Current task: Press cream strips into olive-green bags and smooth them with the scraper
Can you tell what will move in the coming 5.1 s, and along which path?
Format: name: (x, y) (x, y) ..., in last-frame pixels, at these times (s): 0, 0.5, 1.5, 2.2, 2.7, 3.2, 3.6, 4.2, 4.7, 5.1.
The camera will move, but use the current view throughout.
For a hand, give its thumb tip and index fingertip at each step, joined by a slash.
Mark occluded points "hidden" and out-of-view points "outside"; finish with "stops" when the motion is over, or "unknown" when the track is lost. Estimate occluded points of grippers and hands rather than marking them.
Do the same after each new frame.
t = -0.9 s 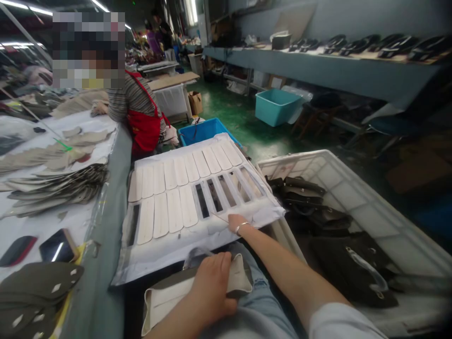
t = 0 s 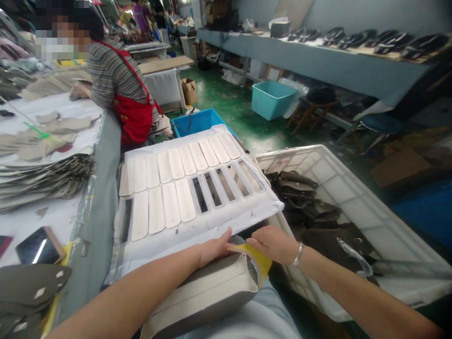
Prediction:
olive-green bag with cream strip: (201, 294) (203, 299) (206, 302) (209, 302) (211, 306) (198, 301) (200, 304) (196, 305) (191, 304) (190, 303)
yellow scraper: (257, 258) (256, 259) (260, 267) (264, 275) (276, 288) (296, 322) (282, 300) (277, 300) (276, 303) (274, 304)
left hand: (229, 228)/(245, 257) (239, 241)/(237, 260) (244, 247)/(242, 268) (253, 256)/(251, 269) (251, 274)/(248, 256) (250, 302)/(242, 253) (245, 291)/(248, 248) (235, 288)/(253, 254) (240, 289)/(256, 261) (233, 283)/(251, 260)
right hand: (248, 239)/(259, 248) (242, 240)/(252, 243) (249, 245)/(258, 251) (254, 252)/(263, 261) (262, 261)/(274, 271) (294, 315)/(288, 312) (276, 301)/(276, 298) (265, 293)/(267, 295) (259, 296)/(261, 296) (256, 293)/(258, 295)

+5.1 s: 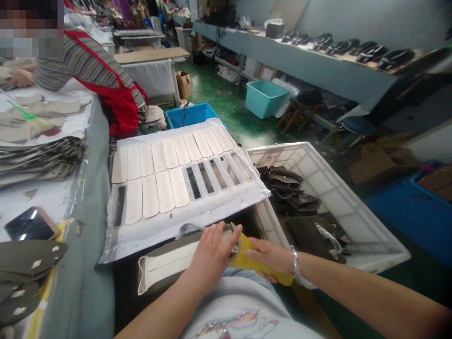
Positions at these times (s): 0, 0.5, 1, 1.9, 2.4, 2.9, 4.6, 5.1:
yellow scraper: (257, 260) (241, 256) (262, 229) (265, 234) (245, 221) (273, 225) (235, 231) (178, 242)
left hand: (224, 248)/(239, 227) (223, 250)/(235, 225) (229, 257)/(228, 224) (228, 256)/(223, 225) (226, 245)/(226, 226) (225, 249)/(225, 227) (225, 261)/(219, 236) (119, 270)/(145, 250)
right hand: (243, 251)/(245, 256) (233, 249)/(235, 251) (248, 225)/(251, 227) (250, 225)/(252, 239) (235, 217)/(237, 230) (257, 217)/(258, 231) (219, 231)/(223, 242) (171, 241)/(179, 237)

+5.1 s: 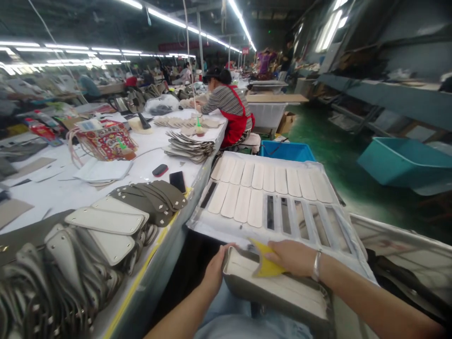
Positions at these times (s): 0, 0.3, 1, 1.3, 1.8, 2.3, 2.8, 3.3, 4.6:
olive-green bag with cream strip: (277, 290) (271, 283) (269, 283) (268, 277) (272, 274) (262, 283) (278, 298) (281, 291) (287, 291)
yellow scraper: (270, 262) (247, 245) (243, 246) (247, 249) (262, 263) (294, 308) (236, 323) (222, 308) (233, 301)
left hand: (223, 246)/(235, 245) (214, 237)/(233, 242) (222, 256)/(228, 258) (223, 251)/(232, 249) (237, 248)/(241, 242) (227, 252)/(234, 251) (218, 248)/(236, 247) (227, 245)/(239, 248) (249, 259)/(248, 254)
right hand: (265, 256)/(270, 257) (232, 234)/(242, 239) (226, 242)/(234, 242) (229, 242)/(237, 245) (245, 249)/(246, 253) (289, 297)/(283, 297) (234, 305)/(234, 315) (226, 292)/(222, 303) (231, 291)/(228, 301)

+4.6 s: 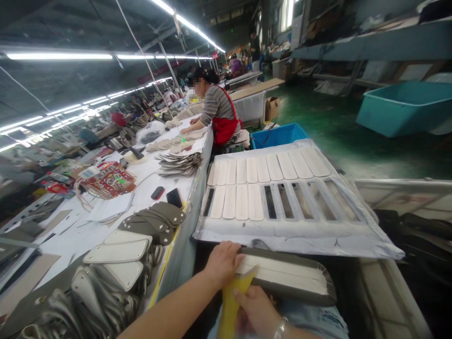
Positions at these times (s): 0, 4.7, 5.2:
olive-green bag with cream strip: (281, 276) (274, 274) (270, 265)
yellow scraper: (233, 298) (316, 231) (316, 231)
left hand: (241, 254)/(241, 250) (227, 253)/(234, 243) (209, 256)/(216, 241)

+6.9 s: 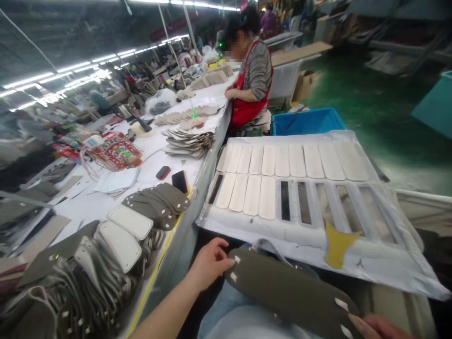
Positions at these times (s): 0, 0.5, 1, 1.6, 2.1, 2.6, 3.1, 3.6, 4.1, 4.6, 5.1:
olive-green bag with cream strip: (290, 287) (290, 287) (290, 287) (279, 295) (285, 294) (288, 291) (286, 293) (276, 285) (274, 284) (274, 283) (269, 280)
olive-green studded base panel: (291, 294) (283, 288) (287, 291) (283, 296) (291, 297) (292, 294) (287, 297) (273, 285) (271, 282) (270, 280) (267, 278)
left hand: (235, 260)/(230, 247) (231, 260)/(227, 249) (230, 261)/(231, 251) outside/(348, 297) outside/(355, 304) outside/(368, 319) (307, 338)/(311, 299) (228, 265)/(222, 264) (229, 259)/(223, 262) (229, 259)/(223, 255) (231, 262)/(223, 252)

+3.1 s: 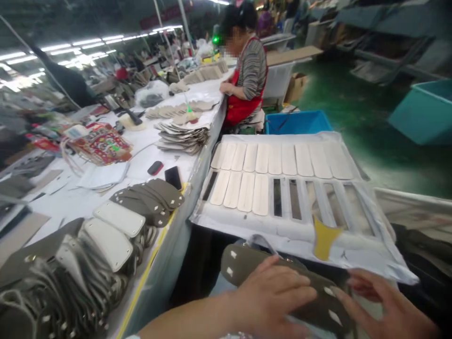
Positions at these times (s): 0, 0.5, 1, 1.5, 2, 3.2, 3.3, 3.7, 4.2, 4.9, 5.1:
olive-green bag with cream strip: (282, 284) (276, 279) (274, 278) (274, 277) (270, 275) (269, 280) (269, 280) (272, 283) (273, 284) (270, 282) (268, 279)
olive-green studded base panel: (284, 288) (270, 278) (269, 274) (267, 273) (264, 271) (277, 286) (277, 286) (281, 287) (284, 290) (278, 285) (274, 282)
left hand: (304, 325)/(307, 289) (226, 260)/(219, 260) (227, 254)/(220, 257) (227, 255)/(220, 250) (229, 257)/(221, 248) (339, 336)/(345, 293) (341, 336)/(348, 296) outside/(359, 299) outside/(359, 303) (332, 331)/(348, 289) (334, 336)/(351, 291)

